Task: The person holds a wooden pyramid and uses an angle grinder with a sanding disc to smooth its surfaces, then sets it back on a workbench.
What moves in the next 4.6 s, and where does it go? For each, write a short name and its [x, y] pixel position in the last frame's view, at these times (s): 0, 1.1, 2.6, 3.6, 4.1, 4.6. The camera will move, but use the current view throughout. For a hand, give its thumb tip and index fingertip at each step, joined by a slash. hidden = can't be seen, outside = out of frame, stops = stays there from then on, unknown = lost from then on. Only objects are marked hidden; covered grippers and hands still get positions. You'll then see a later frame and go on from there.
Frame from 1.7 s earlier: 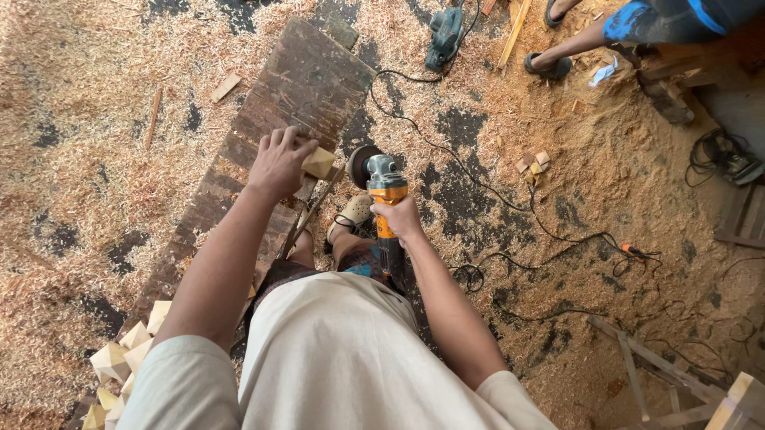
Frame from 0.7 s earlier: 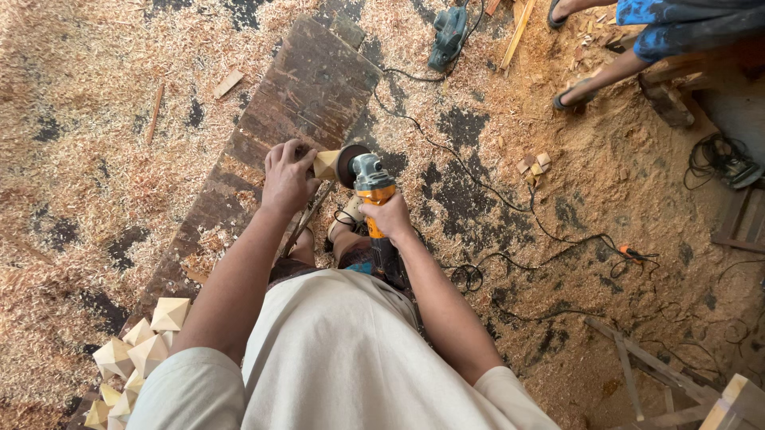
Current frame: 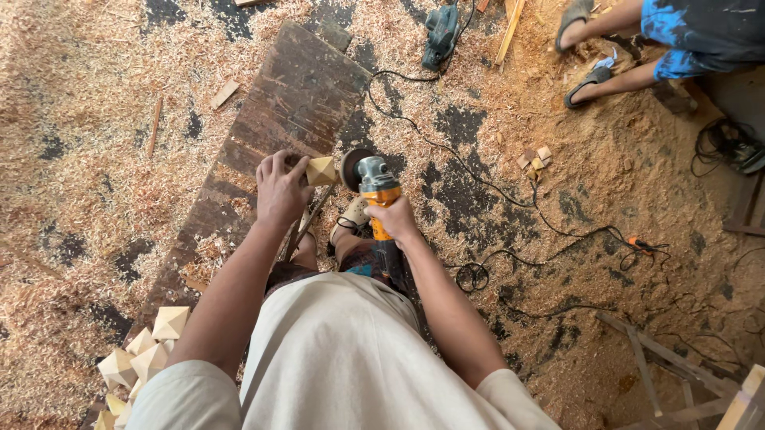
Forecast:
orange angle grinder with sanding disc: [380, 198] [396, 199] [392, 194] [366, 193] [369, 190] [416, 192]
left hand: [312, 191]/[305, 159] [300, 176]/[306, 143] [319, 188]/[301, 155] stops
right hand: [369, 213]/[371, 204] [383, 212]/[386, 206] [380, 207]/[385, 201] [356, 206]/[357, 198] [357, 201]/[359, 193] [402, 203]/[406, 195]

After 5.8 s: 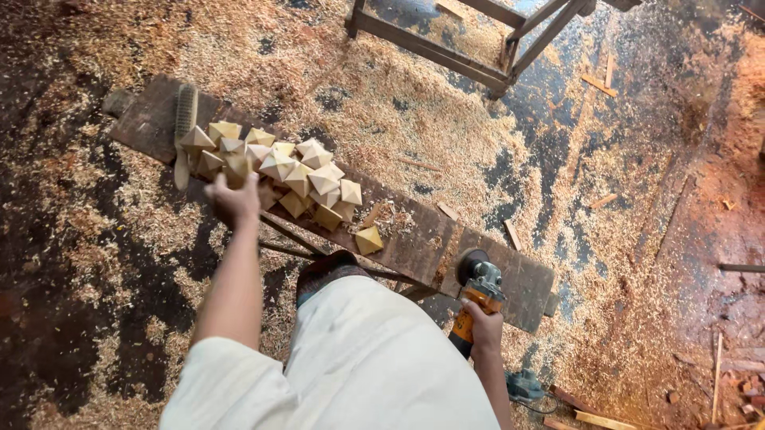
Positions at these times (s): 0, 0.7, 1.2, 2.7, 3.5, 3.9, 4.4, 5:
orange angle grinder with sanding disc: [478, 301] [478, 318] [473, 308] [464, 330] [460, 325] [446, 329] [467, 336] [455, 338]
pale wooden pyramid: [237, 168] [202, 137] [202, 127] stops
yellowish wooden pyramid: [369, 240] [369, 240] [368, 237] [498, 291] [497, 291] [486, 292] [494, 274] [485, 280]
left hand: [254, 169]/[228, 177] [199, 132]/[189, 134] [347, 232]/[373, 228] [478, 284]/[498, 283] [478, 283]/[497, 282] [479, 279]/[479, 282] [476, 288]/[500, 263] [467, 279]/[485, 270]
right hand: [466, 300]/[468, 297] [466, 315]/[472, 313] [458, 305]/[462, 301] [471, 330]/[455, 316] [464, 325]/[451, 312] [456, 326]/[448, 312] [476, 337]/[463, 323] [459, 340]/[446, 328]

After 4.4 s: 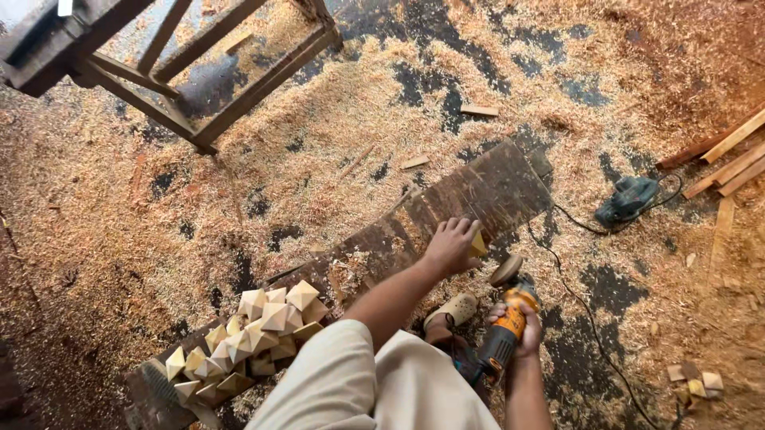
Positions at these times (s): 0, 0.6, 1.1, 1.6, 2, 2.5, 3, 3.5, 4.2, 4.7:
orange angle grinder with sanding disc: [515, 311] [510, 318] [497, 312] [498, 308] [495, 307] [502, 322] [509, 324] [498, 306] stops
yellowish wooden pyramid: [476, 244] [469, 253] [474, 262] [475, 262] [472, 262] [470, 260] [471, 255] [472, 257] stops
left hand: [477, 265]/[478, 221] [465, 263]/[473, 237] [468, 267]/[483, 244] [463, 268]/[480, 250] [462, 258]/[481, 245] [466, 251]/[490, 228] [462, 269]/[469, 236] [460, 258]/[476, 240] [462, 258]/[481, 242] [456, 261]/[480, 247]
right hand: [522, 306]/[503, 299] [514, 319]/[493, 315] [498, 311]/[483, 302] [498, 307]/[482, 301] [497, 303]/[479, 303] [508, 322]/[489, 320] [511, 325]/[493, 313] [498, 307]/[479, 301] stops

